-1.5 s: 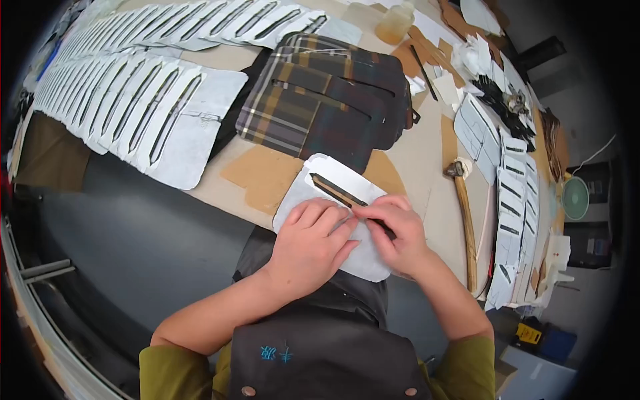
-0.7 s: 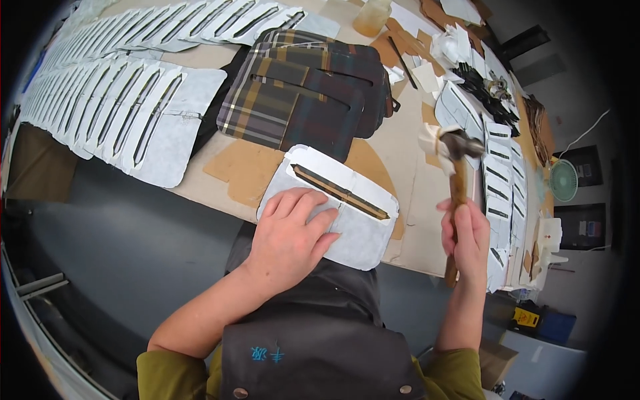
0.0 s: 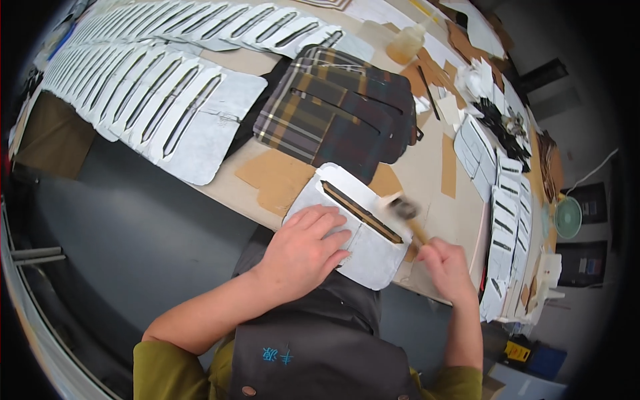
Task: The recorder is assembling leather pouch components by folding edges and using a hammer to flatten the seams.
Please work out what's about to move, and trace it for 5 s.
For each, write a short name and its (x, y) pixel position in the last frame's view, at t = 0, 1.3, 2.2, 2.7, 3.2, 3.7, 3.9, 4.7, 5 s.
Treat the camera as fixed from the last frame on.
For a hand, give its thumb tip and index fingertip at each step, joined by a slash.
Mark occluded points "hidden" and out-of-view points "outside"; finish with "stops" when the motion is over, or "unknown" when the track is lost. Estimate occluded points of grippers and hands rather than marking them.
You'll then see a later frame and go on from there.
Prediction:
wooden-handled hammer: (420, 234) (459, 212) stops
white-backed plaid pouch panel with slit: (350, 226) (349, 227) (361, 193) (361, 200) stops
left hand: (341, 251)/(346, 234) (314, 216)/(317, 203) (314, 224)/(317, 199) (314, 225)/(318, 204) (325, 229)/(330, 212) (327, 233)/(327, 217) (326, 235)/(321, 221) (329, 232)/(331, 213) (327, 234)/(332, 216)
right hand: (421, 251)/(423, 256) (348, 184)/(358, 163) (355, 232)/(365, 214) (337, 225)/(329, 213) (350, 243)/(358, 227) (349, 223)/(355, 221) (350, 226)/(353, 226) (355, 238)/(364, 221) (345, 240)/(352, 227)

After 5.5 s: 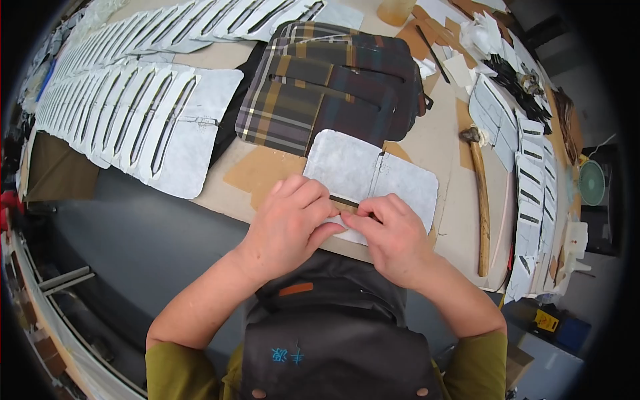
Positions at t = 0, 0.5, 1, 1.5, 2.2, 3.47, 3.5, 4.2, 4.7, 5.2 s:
white-backed plaid pouch panel with slit: (369, 189) (363, 189) (362, 190) (359, 194) (351, 192) (362, 190) (362, 190) (358, 193) (350, 195) (356, 189)
left hand: (333, 232)/(331, 214) (346, 234)/(354, 217) (345, 232)/(356, 220) (340, 235)/(356, 226) (346, 247)/(371, 234) (311, 232)/(306, 222) (311, 232)/(306, 220) (313, 231)/(318, 206) (335, 238)/(345, 222) (344, 234)/(351, 225)
right hand: (363, 230)/(351, 218) (372, 228)/(368, 222) (380, 236)/(368, 227) (384, 245)/(369, 231) (408, 252)/(397, 238) (340, 227)/(316, 206) (343, 229)/(321, 207) (376, 239)/(374, 211) (370, 244)/(349, 229) (478, 185)/(485, 176)

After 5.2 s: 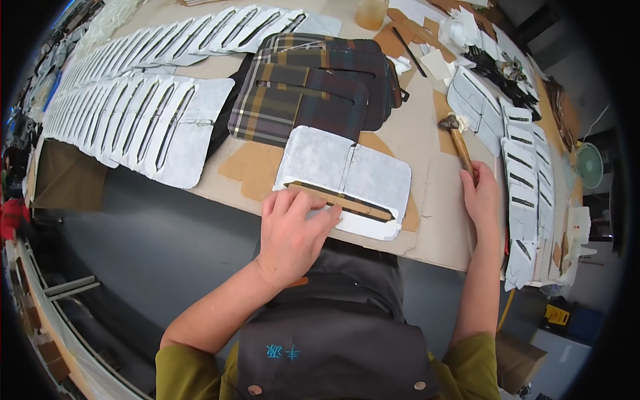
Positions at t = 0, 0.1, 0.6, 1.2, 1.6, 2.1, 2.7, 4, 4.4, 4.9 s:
wooden-handled hammer: (466, 163) (472, 161) (397, 226) (467, 176) (468, 188) stops
white-backed plaid pouch panel with slit: (343, 183) (346, 181) (345, 183) (343, 178) (337, 181) (299, 111) stops
white-backed plaid pouch panel with slit: (475, 105) (475, 105) (475, 105) (475, 105) (475, 105) (475, 105) (482, 96) (352, 215) (357, 212) (345, 212)
left hand: (330, 222)/(335, 212) (332, 217)/(335, 211) (313, 210)/(311, 208) (314, 227)/(313, 180) (302, 140)/(305, 135) (368, 207)/(366, 203) (367, 206)/(362, 202) (340, 212)/(349, 200) (350, 224)/(358, 213) (381, 226)/(379, 218)
right hand: (464, 173)/(471, 164) (470, 171)/(475, 167) (403, 244)/(414, 253) (463, 191)/(469, 192) (442, 171)/(447, 157) (462, 137)/(477, 106) (481, 121)/(480, 117) (358, 189)/(364, 178) (353, 176)/(366, 184) (368, 166)/(377, 180)

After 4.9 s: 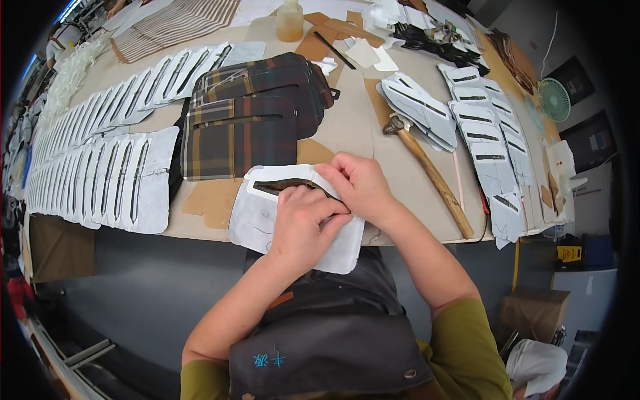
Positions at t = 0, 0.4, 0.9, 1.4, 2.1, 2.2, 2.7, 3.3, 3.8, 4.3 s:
left hand: (344, 223)/(340, 215) (337, 229)/(333, 219) (338, 231)/(333, 213) (337, 232)/(327, 227) (333, 229)/(316, 210) (334, 229)/(319, 210) (330, 228)/(322, 213) (330, 211)/(323, 200) (280, 233)/(280, 208) (283, 211)/(283, 182)
right hand: (317, 169)/(331, 180) (349, 189)/(338, 181) (370, 216)/(357, 218) (368, 213)/(350, 219) (374, 206)/(368, 205) (375, 211)/(370, 206) (367, 212)/(360, 216) (336, 217)/(327, 194) (300, 228)/(301, 218) (302, 220)/(309, 213)

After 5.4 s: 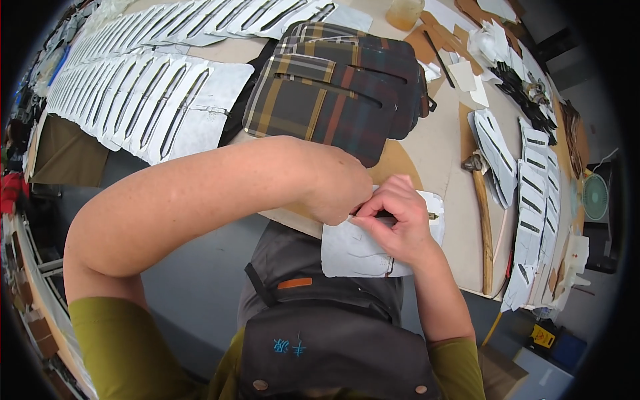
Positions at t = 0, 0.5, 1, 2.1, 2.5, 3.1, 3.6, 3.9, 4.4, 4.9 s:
white-backed plaid pouch panel with slit: (382, 233) (383, 229) (357, 211) (358, 214) (355, 213) (348, 214) (350, 216) (354, 217) (373, 223) (371, 195)
left hand: (320, 206)/(321, 211) (303, 213)/(331, 211) (325, 191)/(334, 168) (349, 213)/(354, 199) (356, 222)/(364, 201) (350, 223)/(365, 207) (353, 231)/(362, 207) (351, 227)/(362, 205) (367, 227)/(392, 219) (342, 217)/(356, 208)
right hand: (356, 219)/(367, 217) (358, 217)/(366, 214) (348, 186)/(346, 182) (374, 215)/(367, 206) (378, 217)/(376, 209) (388, 227)/(378, 214) (409, 240)/(403, 223) (412, 245)/(407, 229) (408, 206)/(400, 186) (401, 216)/(402, 193)

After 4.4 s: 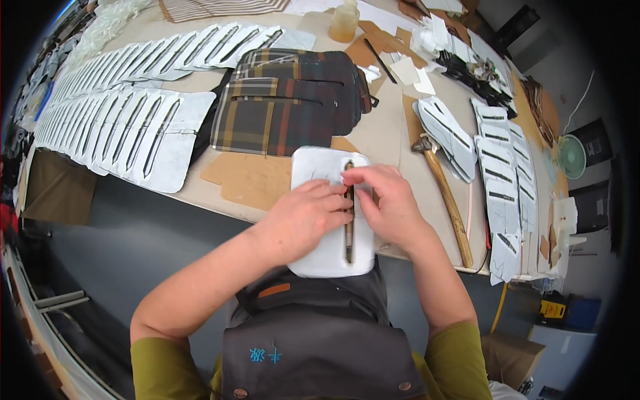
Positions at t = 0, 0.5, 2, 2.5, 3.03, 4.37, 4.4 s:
white-backed plaid pouch panel with slit: (332, 212) (327, 188) (333, 189) (336, 192) stops
left hand: (328, 217)/(350, 206) (303, 212)/(314, 201) (291, 217)/(293, 195) (284, 216)/(285, 206) (307, 224)/(316, 208) (319, 232)/(329, 220) (319, 232)/(328, 221)
right hand: (362, 192)/(350, 174) (359, 204)/(356, 182) (314, 211)/(307, 201) (335, 218)/(330, 210) (342, 220)/(337, 215) (365, 238)/(353, 226) (370, 239)/(358, 227)

